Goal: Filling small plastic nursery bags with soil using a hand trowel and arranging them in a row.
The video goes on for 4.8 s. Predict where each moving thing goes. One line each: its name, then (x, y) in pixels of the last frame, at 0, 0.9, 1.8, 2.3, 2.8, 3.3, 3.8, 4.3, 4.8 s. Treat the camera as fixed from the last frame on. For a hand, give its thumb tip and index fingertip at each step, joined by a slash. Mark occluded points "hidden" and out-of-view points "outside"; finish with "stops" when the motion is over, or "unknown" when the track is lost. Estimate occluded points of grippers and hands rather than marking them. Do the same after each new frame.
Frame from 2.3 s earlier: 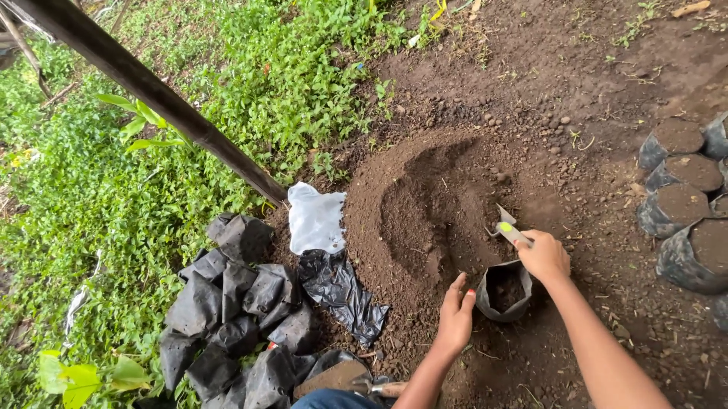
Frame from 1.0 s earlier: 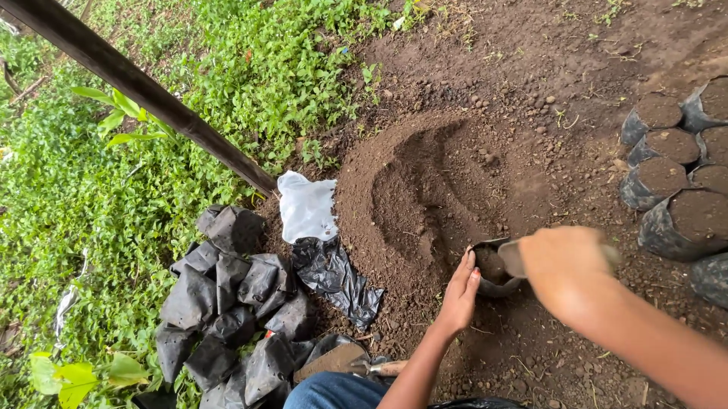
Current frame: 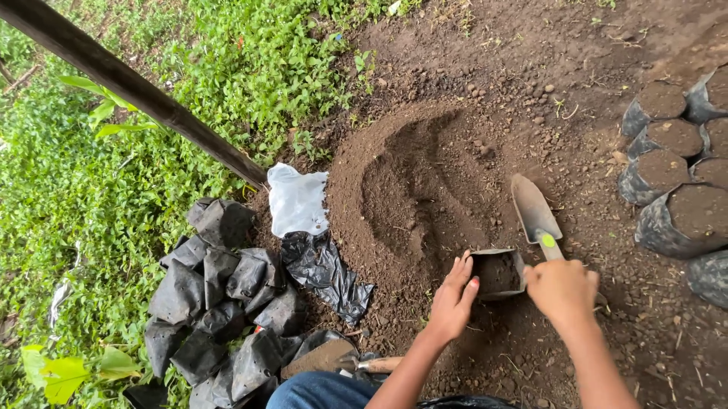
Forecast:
hand trowel with grey and green handle: (545, 235) (489, 204) (577, 248) (551, 266) (577, 231) (493, 222) (558, 235) (568, 263) (598, 244)
left hand: (474, 280)/(470, 259) (437, 261)/(429, 243) (462, 273)/(457, 249) (466, 272)/(462, 251) (464, 268)/(461, 249) (464, 264)/(459, 247) (468, 266)/(460, 247) (479, 277)/(481, 245) (471, 275)/(482, 251)
right hand: (528, 268)/(536, 288) (507, 218)/(509, 213) (636, 271)/(625, 258) (588, 262)/(604, 264) (616, 232)/(628, 228) (518, 232)/(522, 225) (599, 252)/(599, 237) (617, 267)/(618, 264) (669, 267)/(665, 257)

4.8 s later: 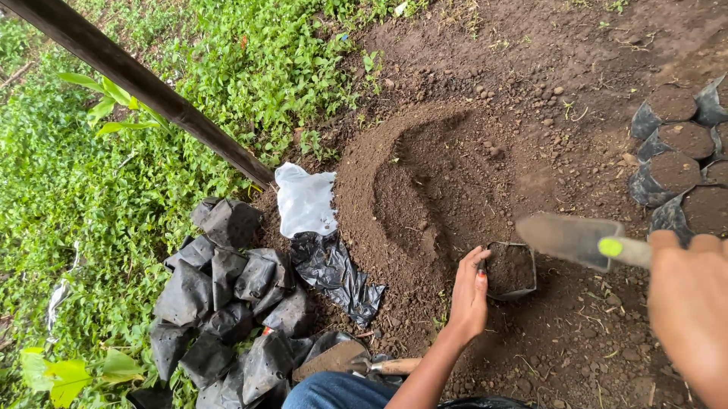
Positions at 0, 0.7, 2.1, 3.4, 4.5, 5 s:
hand trowel with grey and green handle: (604, 245) (525, 235) (525, 235) (545, 228) (591, 262) (578, 271)
left hand: (480, 274)/(489, 252) (480, 278)/(464, 287) (465, 274)/(460, 278) (437, 265)/(447, 257) (479, 271)/(481, 257) (483, 277)/(480, 247)
right hand: (674, 268)/(670, 258) (524, 260)/(530, 260) (531, 258)/(533, 257) (582, 246)/(589, 234) (665, 280)/(645, 270) (652, 291)/(649, 272)

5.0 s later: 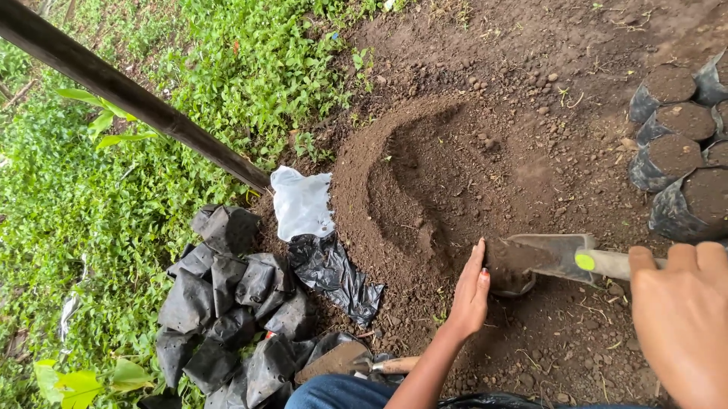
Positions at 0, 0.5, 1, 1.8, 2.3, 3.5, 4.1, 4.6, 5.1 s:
hand trowel with grey and green handle: (581, 260) (544, 228) (520, 231) (522, 234) (521, 232) (584, 242) (587, 249) (515, 227) (512, 229)
left hand: (484, 271)/(481, 240) (502, 276)/(485, 240) (523, 298)/(525, 265) (472, 268)/(466, 278) (471, 267)/(469, 274) (464, 267)/(462, 247) (492, 277)/(469, 242) (527, 278)/(500, 238) (510, 266)/(499, 227)
right hand: (658, 278)/(655, 258) (577, 263)/(580, 250) (549, 255)/(552, 256) (533, 263)/(543, 278) (538, 272)/(556, 265) (655, 262)/(644, 237) (658, 264)/(654, 240) (554, 252)/(551, 236) (543, 246)/(541, 237)

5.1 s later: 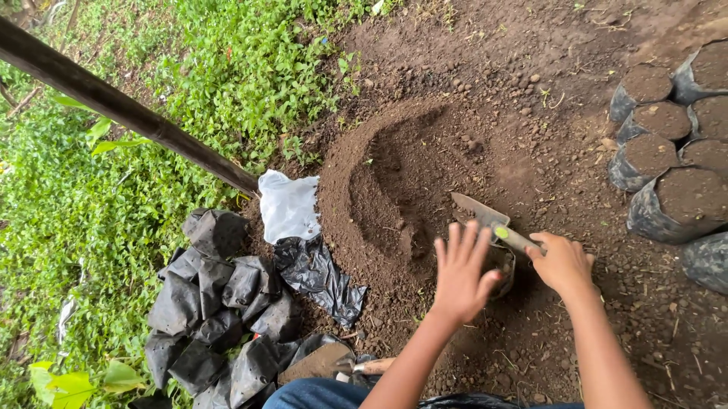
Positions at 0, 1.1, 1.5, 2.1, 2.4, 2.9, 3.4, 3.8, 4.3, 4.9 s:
hand trowel with grey and green handle: (500, 231) (505, 192) (490, 192) (565, 258) (545, 220) (482, 189) (490, 222) stops
black plastic nursery bag: (498, 270) (498, 270) (498, 270) (498, 270) (498, 270) (498, 270) (498, 270) (498, 270) (476, 271) (480, 271)
left hand: (497, 268)/(486, 228) (445, 273)/(433, 249) (447, 271)/(440, 248) (478, 284)/(462, 249) (500, 297)/(471, 259) (451, 268)/(433, 240) (524, 281)/(486, 244) (538, 291)/(508, 245) (453, 263)/(437, 270) (449, 266)/(443, 275)
right hand: (533, 247)/(532, 238) (541, 216)/(543, 195) (512, 199)/(507, 193) (601, 278)/(601, 256) (582, 245)/(581, 221) (506, 202)/(501, 189) (564, 266)/(562, 246) (546, 256)/(544, 239) (501, 258)/(512, 276) (512, 270)/(514, 283)

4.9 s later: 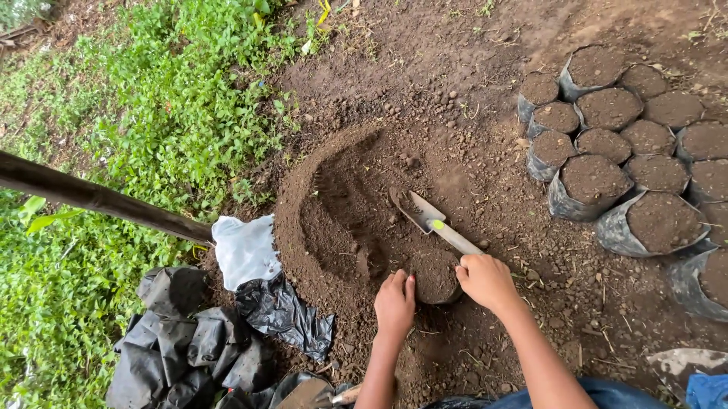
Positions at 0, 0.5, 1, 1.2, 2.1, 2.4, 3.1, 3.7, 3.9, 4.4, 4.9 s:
black plastic nursery bag: (436, 277) (436, 283) (459, 169) (478, 123) (497, 97) (488, 114) stops
black plastic nursery bag: outside outside outside outside outside outside outside outside (214, 357) (424, 333) (425, 338)
left hand: (409, 277)/(406, 287) (410, 282)/(408, 286) (432, 172)/(432, 174) (453, 135)/(455, 136) (470, 122)/(476, 112) (454, 138)/(446, 127) (277, 321)/(250, 293) (222, 406)/outside (223, 362)/(228, 356) (416, 343)/(419, 323) (411, 326)/(404, 321)
right hand: (464, 270)/(468, 283) (462, 270)/(466, 280) (486, 151)/(490, 164) (497, 112)/(504, 119) (529, 95)/(526, 99) (481, 207)/(484, 209) (474, 306)/(468, 280) (472, 311)/(467, 291) (473, 311)/(467, 288) (442, 308)/(443, 296) (449, 323)/(436, 287)

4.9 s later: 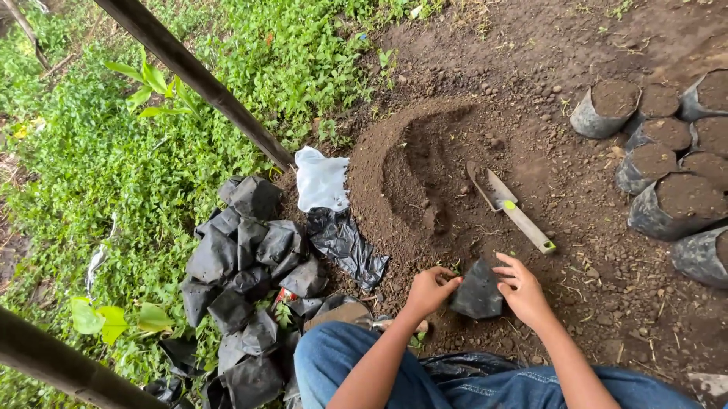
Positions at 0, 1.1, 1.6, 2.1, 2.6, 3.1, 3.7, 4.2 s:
hand trowel with grey and green handle: (508, 207) (508, 207) (509, 207) (528, 173) (503, 185) (493, 207) (493, 210) (526, 219)
black plastic nursery bag: (478, 291) (484, 262) (483, 259) (481, 258) (476, 257) (481, 260) (483, 262) (492, 252)
left hand: (461, 281)/(453, 278) (469, 285)/(467, 260) (465, 268)/(455, 242) (467, 264)/(458, 255) (458, 261)/(451, 247) (462, 264)/(452, 247) (459, 264)/(463, 265) (465, 262)/(478, 241)
right hand: (502, 286)/(496, 253) (505, 248)/(508, 227) (529, 239)/(546, 231) (552, 206)/(555, 186) (523, 208)/(516, 183) (504, 230)/(514, 229) (512, 227)/(514, 212) (546, 237)/(546, 221)

